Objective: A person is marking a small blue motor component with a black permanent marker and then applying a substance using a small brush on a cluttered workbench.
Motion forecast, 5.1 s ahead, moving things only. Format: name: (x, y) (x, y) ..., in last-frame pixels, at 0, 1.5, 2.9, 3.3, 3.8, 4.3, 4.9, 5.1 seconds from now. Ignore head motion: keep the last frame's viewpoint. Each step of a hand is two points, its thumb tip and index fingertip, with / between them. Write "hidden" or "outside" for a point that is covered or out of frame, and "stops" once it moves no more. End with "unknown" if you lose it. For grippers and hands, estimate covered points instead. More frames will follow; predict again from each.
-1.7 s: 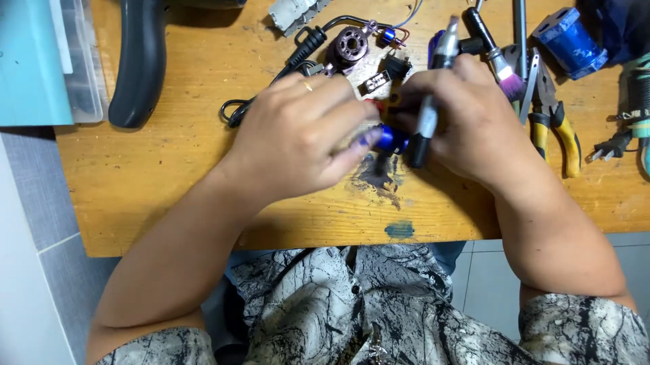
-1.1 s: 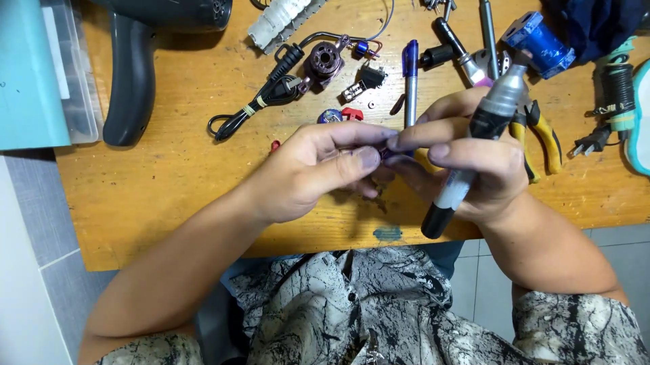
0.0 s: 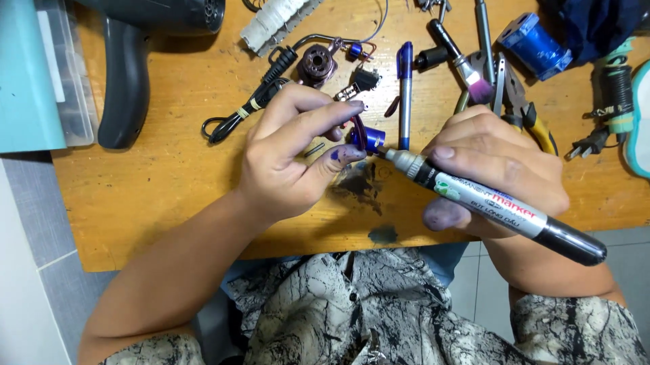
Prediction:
black permanent marker: (490, 205) (454, 208) (458, 200) (455, 198) (457, 196) (460, 183) stops
left hand: (351, 148)/(354, 106) (364, 136)/(357, 114) (347, 136)/(362, 116) (349, 139)/(365, 120) (350, 145)/(367, 123) (347, 146)/(367, 122) (349, 145)/(365, 123) (343, 140)/(360, 123)
right hand: (428, 210)/(434, 160) (404, 187)/(414, 162) (404, 187)/(415, 150) (398, 185)/(410, 151) (403, 186)/(414, 148) (405, 182)/(412, 145) (406, 183)/(411, 144) (403, 188)/(407, 150)

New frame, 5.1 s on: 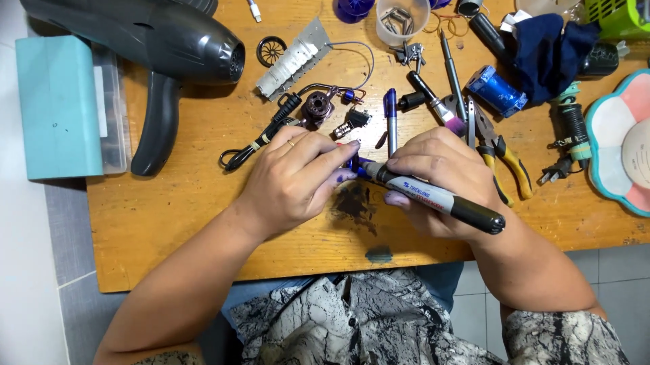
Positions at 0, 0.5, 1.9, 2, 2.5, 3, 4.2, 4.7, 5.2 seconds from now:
black permanent marker: (431, 196) (422, 204) (427, 202) (429, 203) (462, 193) (428, 206) (411, 212) (428, 208) (416, 212)
small curved dark purple part: (355, 161) (352, 153) (354, 155) (356, 156) (325, 122) (340, 138) (352, 150) (340, 151) (349, 151)
left hand: (338, 162)/(352, 147) (341, 160)/(346, 136) (347, 162)/(349, 142) (346, 161)/(351, 141) (323, 136)/(328, 108) (329, 147)/(345, 125) (346, 161)/(360, 135) (339, 163)/(347, 131) (346, 165)/(352, 130)
right hand: (388, 198)/(390, 167) (381, 199)/(387, 169) (389, 203)/(389, 174) (388, 201)/(391, 172) (426, 183)/(443, 159) (406, 213)/(419, 179) (390, 216)/(401, 189) (405, 217)/(413, 189) (390, 215)/(401, 190)

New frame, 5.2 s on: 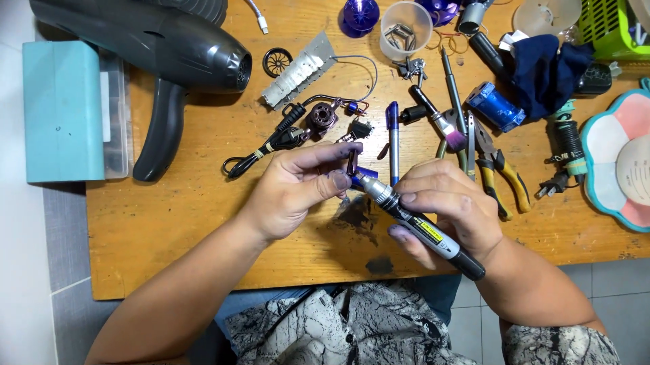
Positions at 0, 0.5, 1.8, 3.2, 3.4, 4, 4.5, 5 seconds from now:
black permanent marker: (419, 224) (424, 224) (428, 220) (428, 215) (430, 217) (458, 211) (464, 208) (463, 206)
small curved dark purple part: (352, 162) (353, 163) (354, 167) (349, 165) (351, 166) (350, 167) (358, 174) (360, 175)
left hand: (350, 176)/(356, 142) (351, 178)/(360, 146) (350, 178)/(364, 150) (336, 173)/(359, 154) (334, 172)/(358, 155) (342, 182)/(355, 151) (350, 188)/(357, 155) (353, 188)/(359, 159)
right hand: (394, 227)/(404, 202) (399, 228)/(407, 198) (403, 227)/(411, 194) (400, 215)/(411, 184) (404, 218)/(413, 186) (434, 222)/(437, 193) (422, 214)/(428, 180) (419, 207)/(423, 176)

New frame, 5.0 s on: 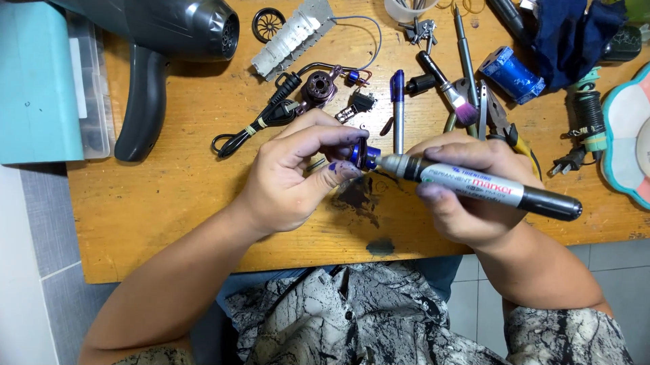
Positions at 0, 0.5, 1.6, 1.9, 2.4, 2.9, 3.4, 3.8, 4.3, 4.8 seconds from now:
black permanent marker: (477, 188) (480, 184) (486, 205) (483, 203) (480, 204) (474, 209) (477, 205) (477, 207) (477, 205) (489, 207)
small curved dark purple part: (363, 153) (366, 158) (367, 170) (367, 165) (367, 162) (364, 162) (365, 164) (367, 163) (366, 164) (359, 162)
left hand: (355, 167)/(361, 134) (357, 172)/(367, 135) (358, 185)/(375, 151) (358, 178)/(373, 143) (358, 178)/(372, 144) (355, 181)/(368, 144) (356, 183)/(370, 147) (358, 181)/(372, 145) (355, 182)/(372, 147) (351, 183)/(366, 137)
right hand: (428, 188)/(433, 153) (433, 182)/(442, 152) (432, 206)/(444, 169) (431, 199)/(448, 164) (429, 195)/(447, 163) (420, 205)/(438, 171) (421, 197)/(441, 166) (419, 197)/(438, 168) (421, 199)/(439, 167) (430, 199)/(449, 168)

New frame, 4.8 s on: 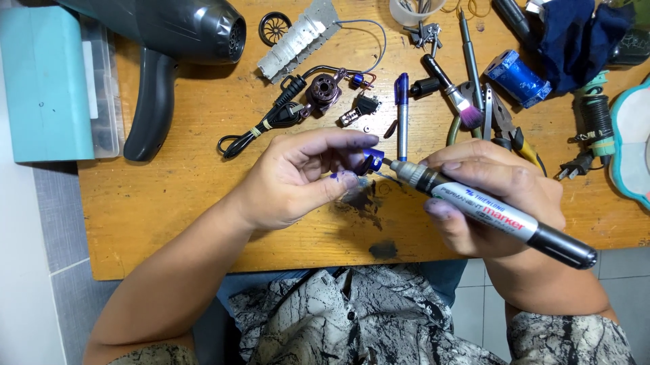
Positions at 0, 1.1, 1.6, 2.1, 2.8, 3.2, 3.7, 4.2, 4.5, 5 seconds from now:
black permanent marker: (490, 211) (472, 205) (474, 204) (485, 190) (486, 188) (466, 198) (455, 175) (435, 164) (432, 171) (434, 173)
small curved dark purple part: (361, 164) (365, 158) (364, 152) (365, 158) (349, 140) (345, 133) (357, 143) (371, 162) (369, 165) (367, 166)
left hand: (352, 185)/(368, 140) (350, 170)/(362, 134) (346, 159)/(361, 134) (345, 164)/(367, 140) (348, 159)/(363, 115) (347, 156)/(350, 110) (361, 169)/(363, 122) (368, 180)/(374, 154) stops
right hand: (430, 203)/(450, 171) (411, 200)/(432, 170) (420, 197)/(438, 166) (432, 183)/(443, 155) (436, 180)/(448, 150) (418, 191)/(436, 159) (419, 172)/(430, 157) (387, 178)/(414, 143) (387, 181)/(408, 149) (390, 179)/(410, 156)

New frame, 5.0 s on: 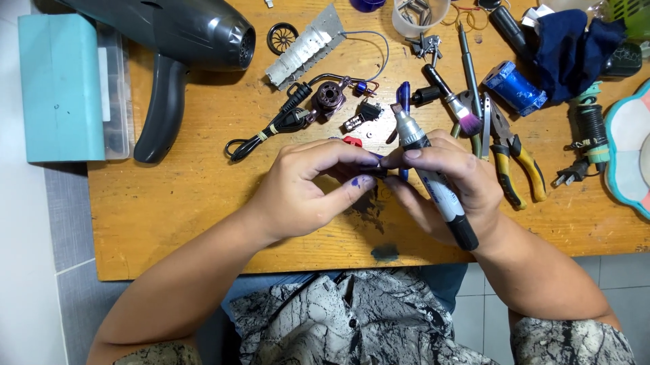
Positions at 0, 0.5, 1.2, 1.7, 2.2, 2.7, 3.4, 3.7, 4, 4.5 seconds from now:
black permanent marker: (435, 175) (486, 191) (480, 186) (487, 175) (552, 120) (545, 132) (537, 118) (468, 101) (421, 123) (384, 158)
small curved dark purple part: (370, 169) (355, 151) (362, 159) (362, 159) (377, 136) (388, 119) (387, 124) stops
left hand: (368, 182)/(375, 161) (354, 168)/(359, 146) (361, 173)/(364, 151) (363, 177)/(368, 154) (384, 151)/(388, 135) (378, 130)/(376, 121) (393, 124)/(380, 107) (313, 117)/(338, 119) (307, 137)/(324, 141) (307, 131)/(324, 119)
right hand: (391, 182)/(411, 159) (452, 199)/(442, 151) (443, 193)/(431, 150) (444, 181)/(434, 147) (512, 111)/(508, 77) (499, 124)/(495, 83) (506, 108)/(509, 67) (450, 93)/(445, 79) (416, 123)/(395, 112) (385, 173)/(367, 142)

